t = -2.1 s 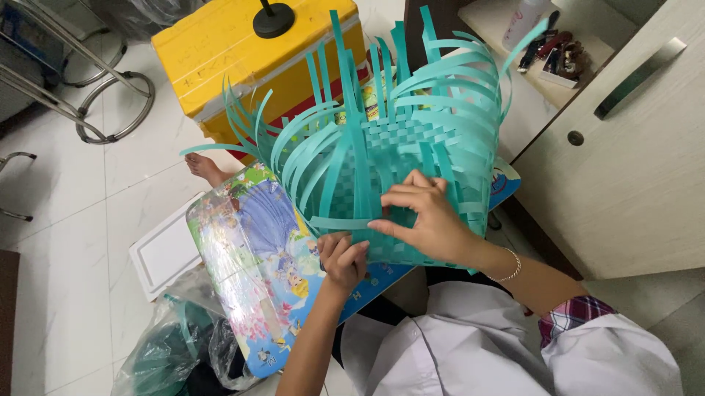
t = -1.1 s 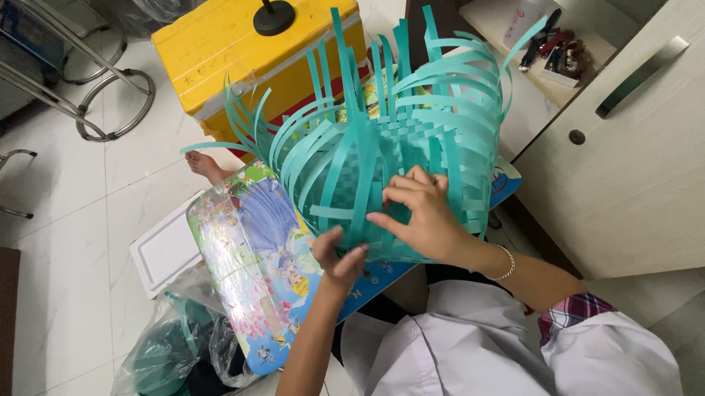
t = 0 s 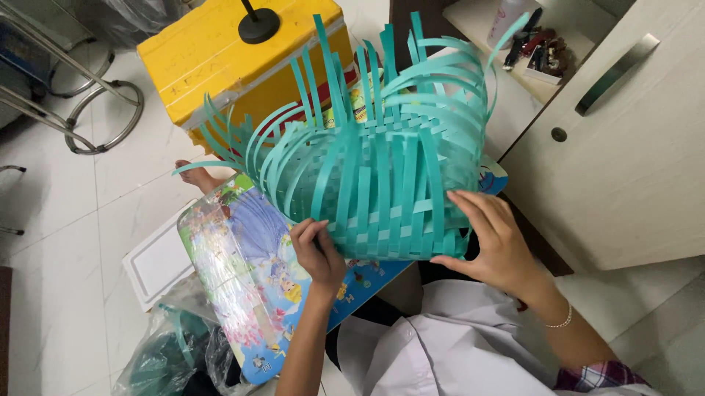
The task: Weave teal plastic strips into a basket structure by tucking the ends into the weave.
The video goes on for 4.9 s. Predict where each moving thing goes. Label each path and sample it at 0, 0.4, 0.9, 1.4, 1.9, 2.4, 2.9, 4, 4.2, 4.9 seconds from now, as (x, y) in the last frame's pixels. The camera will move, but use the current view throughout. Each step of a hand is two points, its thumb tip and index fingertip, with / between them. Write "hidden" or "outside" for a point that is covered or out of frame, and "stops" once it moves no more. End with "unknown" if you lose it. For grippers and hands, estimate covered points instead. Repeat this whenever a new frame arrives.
teal woven plastic basket: (374, 171) (375, 172) (373, 172) (350, 169) (353, 172) (354, 175) (353, 175) (340, 175) stops
left hand: (320, 229)/(327, 223) (326, 227)/(333, 218) (337, 246)/(332, 234) (322, 250)/(315, 248) (310, 253)/(310, 251) (307, 258)/(305, 258) (309, 260)/(308, 265) (308, 255)/(283, 242) (309, 256)/(257, 243) (339, 246)/(326, 241)
right hand: (433, 258)/(447, 193) (433, 253)/(450, 221) (436, 254)/(445, 212) (430, 234)/(431, 200) (429, 241)/(424, 204) (433, 242)/(430, 190) (416, 239)/(425, 218) (414, 234)/(412, 210) (408, 230)/(409, 211) (408, 233)/(412, 211)

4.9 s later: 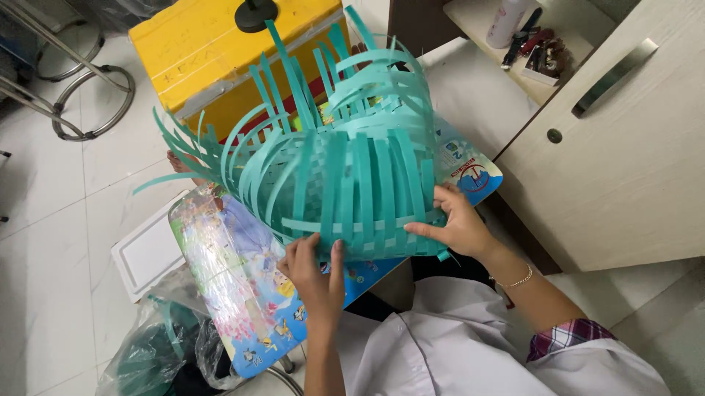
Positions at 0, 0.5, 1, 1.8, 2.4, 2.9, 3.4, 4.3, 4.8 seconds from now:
left hand: (336, 241)/(323, 236) (344, 253)/(325, 253) (359, 250)/(335, 270) (364, 258)/(343, 271) (360, 254)/(345, 260) (360, 250)/(348, 251) (354, 241)/(344, 252) stops
right hand: (406, 229)/(411, 207) (396, 230)/(387, 204) (406, 208)/(406, 188) (397, 196)/(399, 194) (410, 208)/(405, 210) (399, 226)/(415, 221) (420, 226)/(424, 225) (403, 225)/(416, 213) (421, 220)/(420, 220)

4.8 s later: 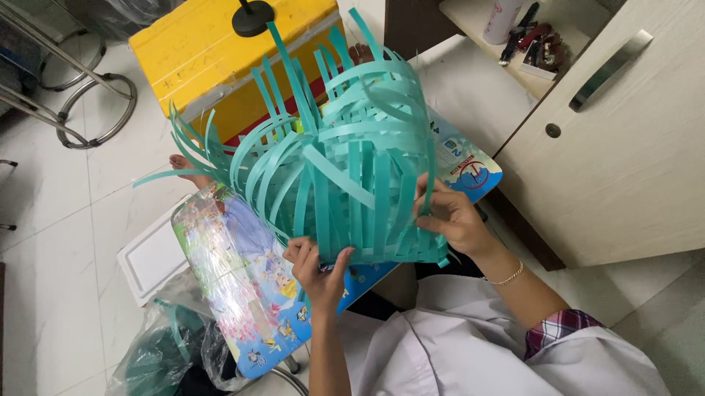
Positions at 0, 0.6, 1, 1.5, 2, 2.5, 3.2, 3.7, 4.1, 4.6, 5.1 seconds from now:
right hand: (416, 219)/(416, 219) (412, 220)/(416, 222) (407, 214)/(397, 210) (371, 232)/(362, 213) (375, 193)/(374, 197) (372, 194)/(370, 200) (375, 211)/(368, 206) (368, 206)/(380, 202) (373, 201)/(379, 196) (390, 198)/(381, 183) (397, 246)/(397, 202)

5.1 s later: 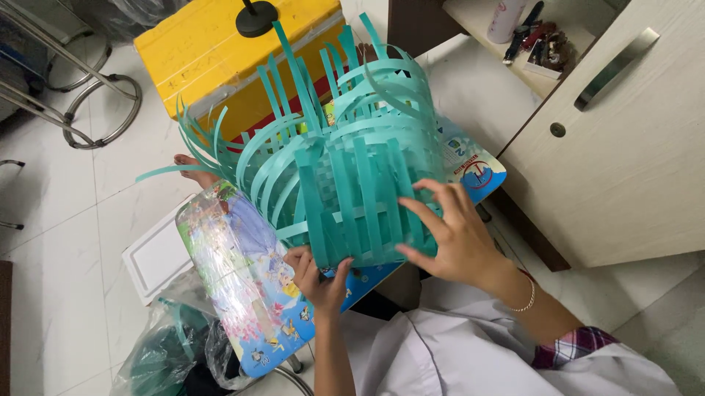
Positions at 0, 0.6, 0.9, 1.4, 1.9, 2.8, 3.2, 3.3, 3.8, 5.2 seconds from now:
left hand: (350, 254)/(337, 252) (344, 246)/(316, 243) (341, 244)/(322, 239) (341, 244)/(322, 238) (353, 252)/(320, 246) (353, 251)/(320, 248) (352, 251)/(322, 249) (353, 251)/(322, 249) (353, 256)/(322, 254) (350, 262)/(323, 264)
right hand: (400, 244)/(399, 200) (397, 255)/(413, 214) (399, 248)/(415, 211) (419, 231)/(421, 204) (427, 226)/(406, 193) (456, 201)/(459, 203) (422, 189)/(413, 185) (424, 193)/(417, 186) (455, 187)/(438, 179) (417, 171)/(429, 170)

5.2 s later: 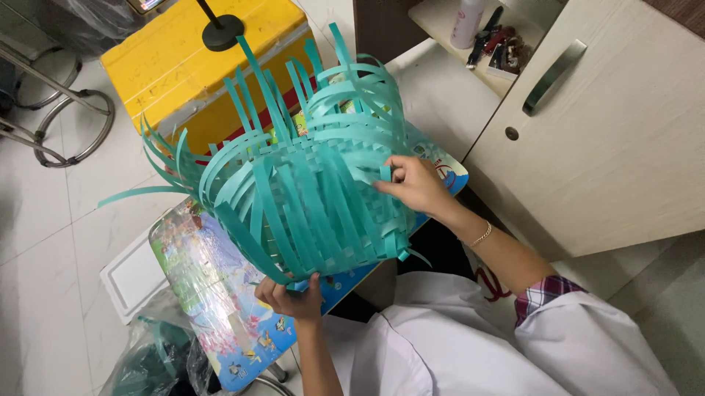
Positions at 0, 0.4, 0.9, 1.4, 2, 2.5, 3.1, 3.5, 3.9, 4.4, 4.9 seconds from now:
right hand: (373, 184)/(385, 183) (376, 208)/(362, 175) (367, 208)/(370, 210) (384, 209)/(384, 204) (391, 211)/(393, 210) (375, 195)/(386, 202) (368, 205)/(380, 209) (371, 206)/(387, 215) (364, 213)/(389, 218) (363, 212)/(357, 209) (360, 223)/(361, 215)

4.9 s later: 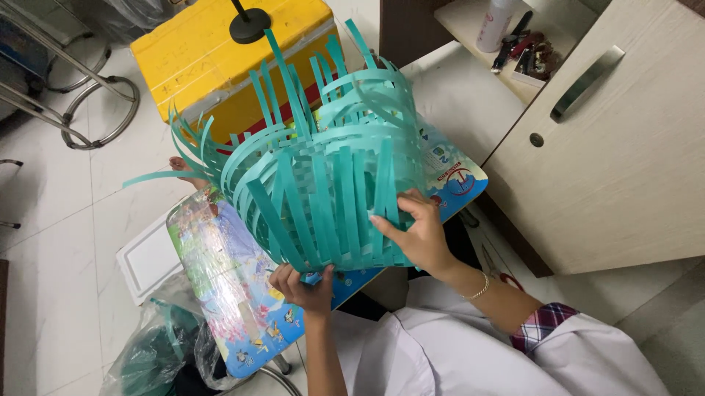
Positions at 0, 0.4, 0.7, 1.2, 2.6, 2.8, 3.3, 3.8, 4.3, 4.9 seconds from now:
teal woven plastic basket: (328, 174) (327, 175) (325, 176) (326, 177) (325, 178) (326, 178) (326, 178) (324, 179) (327, 177) (343, 173)
right hand: (379, 218)/(380, 211) (392, 230)/(393, 221) (393, 233)/(394, 228) (395, 238)/(399, 241) (385, 211)/(400, 223) (374, 206)/(394, 221) (372, 207)/(396, 178) (365, 212)/(350, 209) (441, 186)/(423, 188) (446, 210)/(429, 187)

